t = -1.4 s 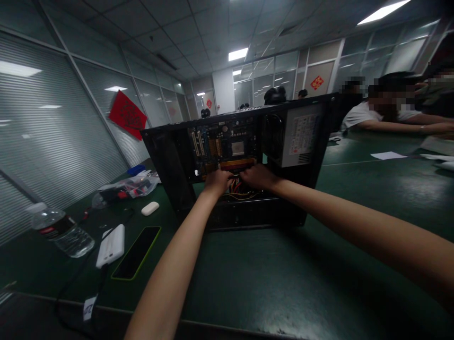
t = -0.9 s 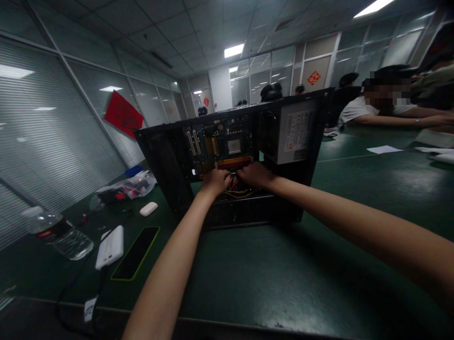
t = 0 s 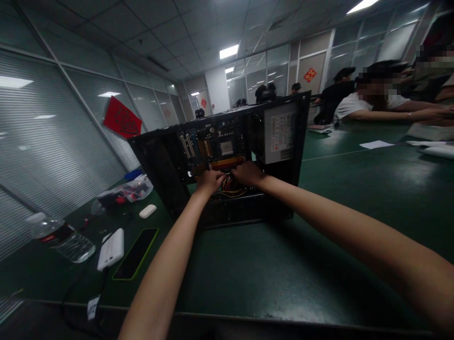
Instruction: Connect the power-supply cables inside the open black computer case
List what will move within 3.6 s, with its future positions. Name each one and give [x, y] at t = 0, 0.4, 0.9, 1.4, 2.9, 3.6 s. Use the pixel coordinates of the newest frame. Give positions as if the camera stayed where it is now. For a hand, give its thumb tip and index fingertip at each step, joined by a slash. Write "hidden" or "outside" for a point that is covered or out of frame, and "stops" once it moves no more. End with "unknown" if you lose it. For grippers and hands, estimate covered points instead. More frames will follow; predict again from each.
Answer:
left hand: [225, 176]/[226, 175] [225, 176]/[225, 175] [224, 175]/[225, 175] [224, 175]/[225, 175] [225, 174]/[226, 175] [221, 151]/[235, 164]
right hand: [235, 174]/[237, 175] [235, 173]/[237, 175] [238, 176]/[240, 175] [238, 174]/[240, 175] [235, 174]/[237, 178] [240, 139]/[234, 163]

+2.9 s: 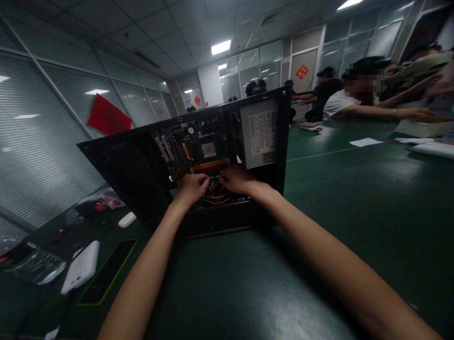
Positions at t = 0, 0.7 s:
bundle of multicolored power-supply cables: [216, 191] [207, 198]
left hand: [209, 179]/[210, 180] [192, 159]/[213, 171]
right hand: [218, 179]/[222, 182] [208, 146]/[203, 175]

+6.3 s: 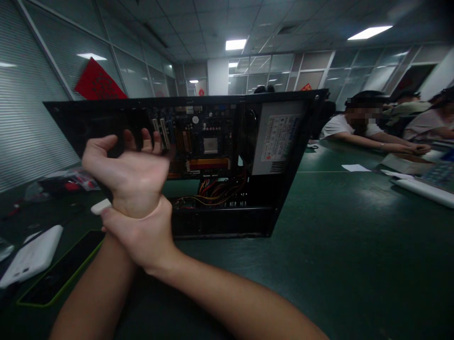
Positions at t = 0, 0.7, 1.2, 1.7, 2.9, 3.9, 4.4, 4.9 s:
open black computer case: [201, 166] [201, 166] [201, 166] [201, 166] [201, 166] [195, 173] [191, 172] [213, 169]
right hand: [101, 211]/[109, 212] [152, 222]/[164, 207] [178, 156]/[176, 155] [184, 145]/[180, 139] [175, 224]/[174, 206] [265, 182]/[265, 173] [267, 186]/[265, 183] [296, 175]/[295, 176]

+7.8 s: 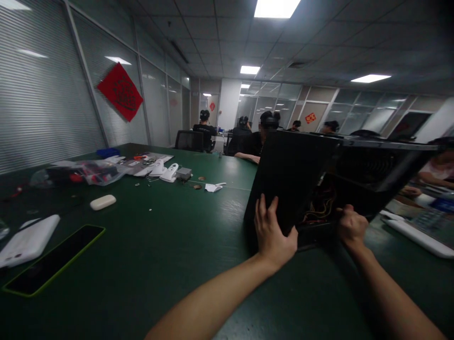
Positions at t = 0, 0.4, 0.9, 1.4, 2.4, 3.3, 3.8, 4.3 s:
open black computer case: [326, 191] [314, 186] [301, 188] [262, 189] [214, 189] [218, 191] stops
bundle of multicolored power-supply cables: [318, 210] [318, 210] [318, 210] [318, 210] [318, 210] [239, 201] [240, 203] [232, 198]
left hand: [292, 228]/[277, 198] [259, 211]/[250, 185] [230, 204]/[227, 181] [196, 201]/[195, 184] [145, 210]/[143, 195] [226, 204]/[234, 207] [231, 208]/[231, 214] [218, 197]/[216, 194]
right hand: [344, 211]/[340, 217] [323, 206]/[316, 215] [294, 208]/[295, 221] [256, 208]/[259, 219] [210, 218]/[216, 224] [209, 221]/[215, 227] stops

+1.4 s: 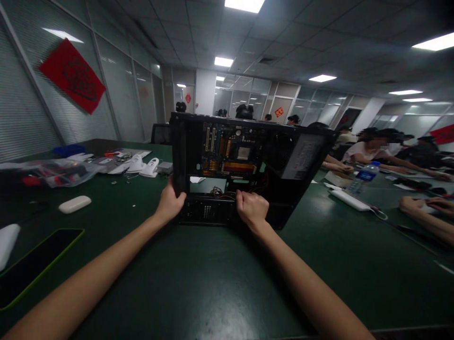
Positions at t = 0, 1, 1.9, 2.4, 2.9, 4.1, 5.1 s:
open black computer case: [243, 173] [202, 174] [208, 173] stops
bundle of multicolored power-supply cables: [227, 194] [227, 194] [221, 187] [220, 188] [211, 180] [189, 164] [195, 166]
left hand: [183, 192]/[181, 176] [132, 205]/[127, 191] [212, 191]/[220, 193] [217, 194]/[217, 200] [206, 183]/[203, 182] [194, 164]/[193, 155] [190, 158]/[189, 153]
right hand: [239, 192]/[241, 201] [199, 203]/[204, 209] [198, 207]/[204, 211] [197, 209]/[204, 212] [198, 210]/[205, 212] [185, 174]/[177, 168] [208, 161]/[203, 162]

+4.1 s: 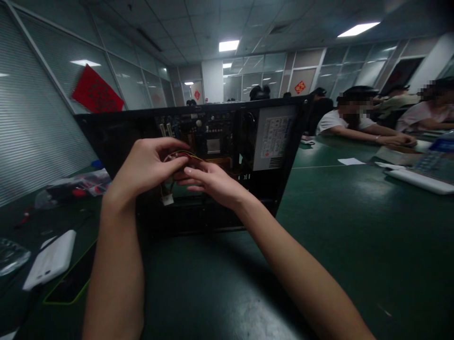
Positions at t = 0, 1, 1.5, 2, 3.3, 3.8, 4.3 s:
bundle of multicolored power-supply cables: [186, 161] [195, 161] [207, 188] [216, 198] [206, 172] [202, 172] [197, 176]
left hand: [190, 160]/[190, 151] [185, 154]/[186, 150] [200, 183]/[201, 181] [212, 197]/[210, 200] [214, 201]/[214, 201] [193, 184]/[200, 176] [188, 170]/[187, 159]
right hand: [182, 171]/[177, 166] [208, 155]/[205, 157] [209, 186]/[215, 196] [226, 200]/[224, 202] [217, 142]/[212, 136] [217, 142]/[216, 135] [209, 147]/[205, 149]

